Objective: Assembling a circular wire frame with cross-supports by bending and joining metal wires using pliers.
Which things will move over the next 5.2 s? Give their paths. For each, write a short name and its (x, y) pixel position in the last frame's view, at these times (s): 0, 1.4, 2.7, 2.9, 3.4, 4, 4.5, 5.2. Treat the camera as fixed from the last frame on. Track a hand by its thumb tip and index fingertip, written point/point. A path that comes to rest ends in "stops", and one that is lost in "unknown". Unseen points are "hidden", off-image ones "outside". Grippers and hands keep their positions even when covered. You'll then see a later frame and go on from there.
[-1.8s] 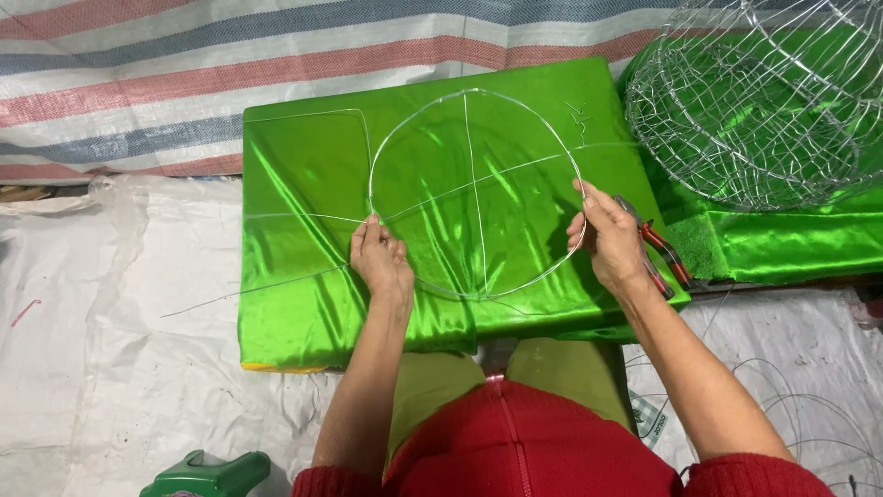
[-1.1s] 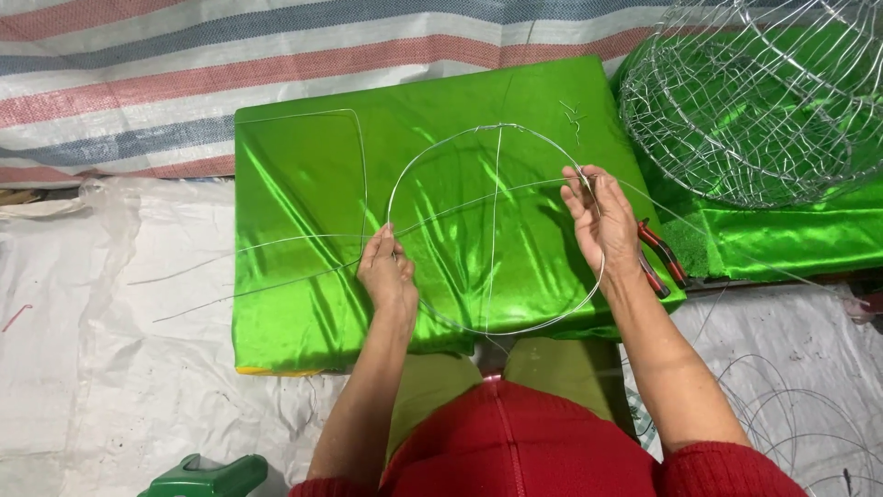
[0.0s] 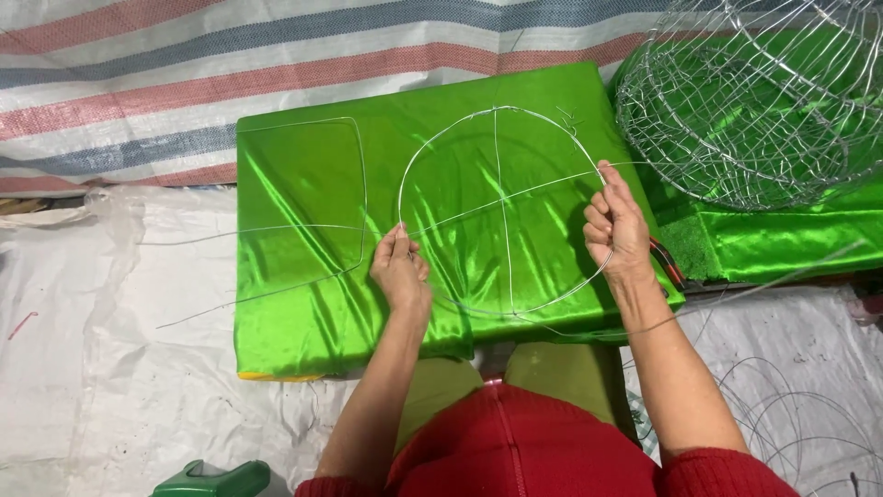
left hand: (401, 234)/(402, 225) (400, 228)/(403, 219) (462, 235)/(453, 220) (522, 275)/(510, 229) (525, 287)/(513, 233) (523, 286)/(514, 231) (521, 284)/(514, 232) (519, 279)/(514, 229)
right hand: (609, 186)/(608, 162) (603, 192)/(604, 187) (598, 208)/(592, 210) (598, 210)/(592, 211) (631, 193)/(619, 206) (607, 200)/(617, 214) (602, 201)/(610, 217) (605, 183)/(626, 212)

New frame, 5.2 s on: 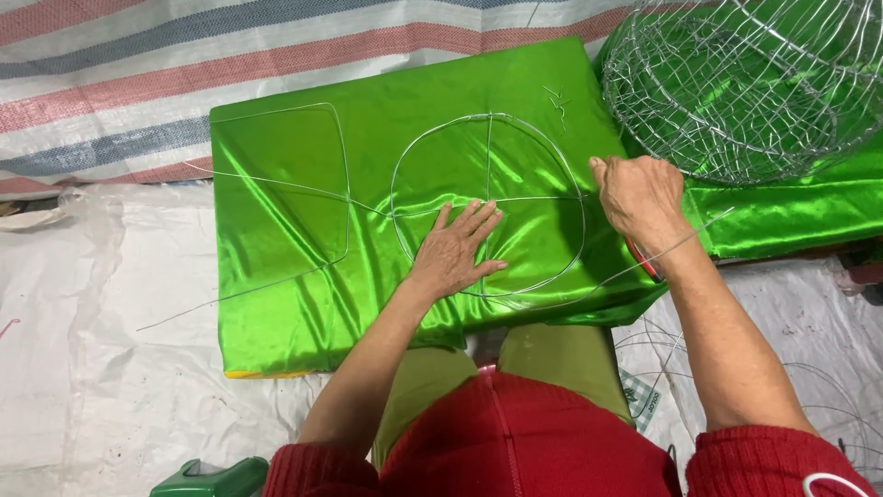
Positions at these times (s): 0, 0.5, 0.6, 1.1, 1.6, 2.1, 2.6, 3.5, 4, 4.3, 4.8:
left hand: (508, 265)/(502, 214) (506, 264)/(500, 213) (507, 264)/(500, 214) (508, 266)/(500, 222) (312, 197)/(268, 200) (311, 161)/(290, 132) (365, 169)/(364, 142) (342, 167)/(342, 144) (335, 149)/(331, 124) (360, 153)/(367, 134) (339, 163)/(342, 146)
right hand: (593, 163)/(615, 193) (587, 195)/(610, 214) (589, 196)/(607, 221) (497, 217)/(475, 196) (473, 256)/(466, 202) (474, 260)/(466, 203) (474, 259)/(466, 203) (489, 258)/(482, 208) (630, 209)/(619, 177) (634, 167)/(597, 198) (589, 314)/(590, 267)

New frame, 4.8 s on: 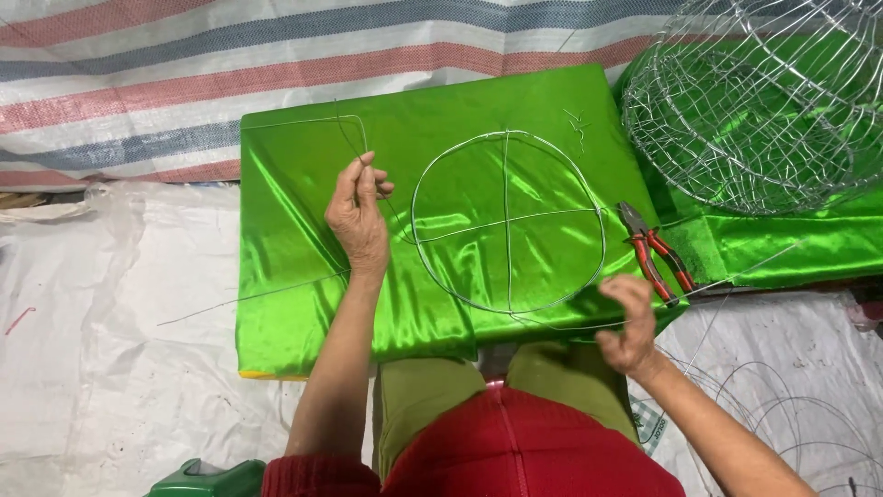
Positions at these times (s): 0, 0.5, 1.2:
circular wire frame with cross wires: (508, 221) (487, 217) (476, 212)
left hand: (365, 173)/(370, 157) (370, 236)/(371, 218) (423, 238)/(432, 219)
right hand: (602, 334)/(604, 287) (572, 253)/(561, 227) (593, 218)/(582, 202)

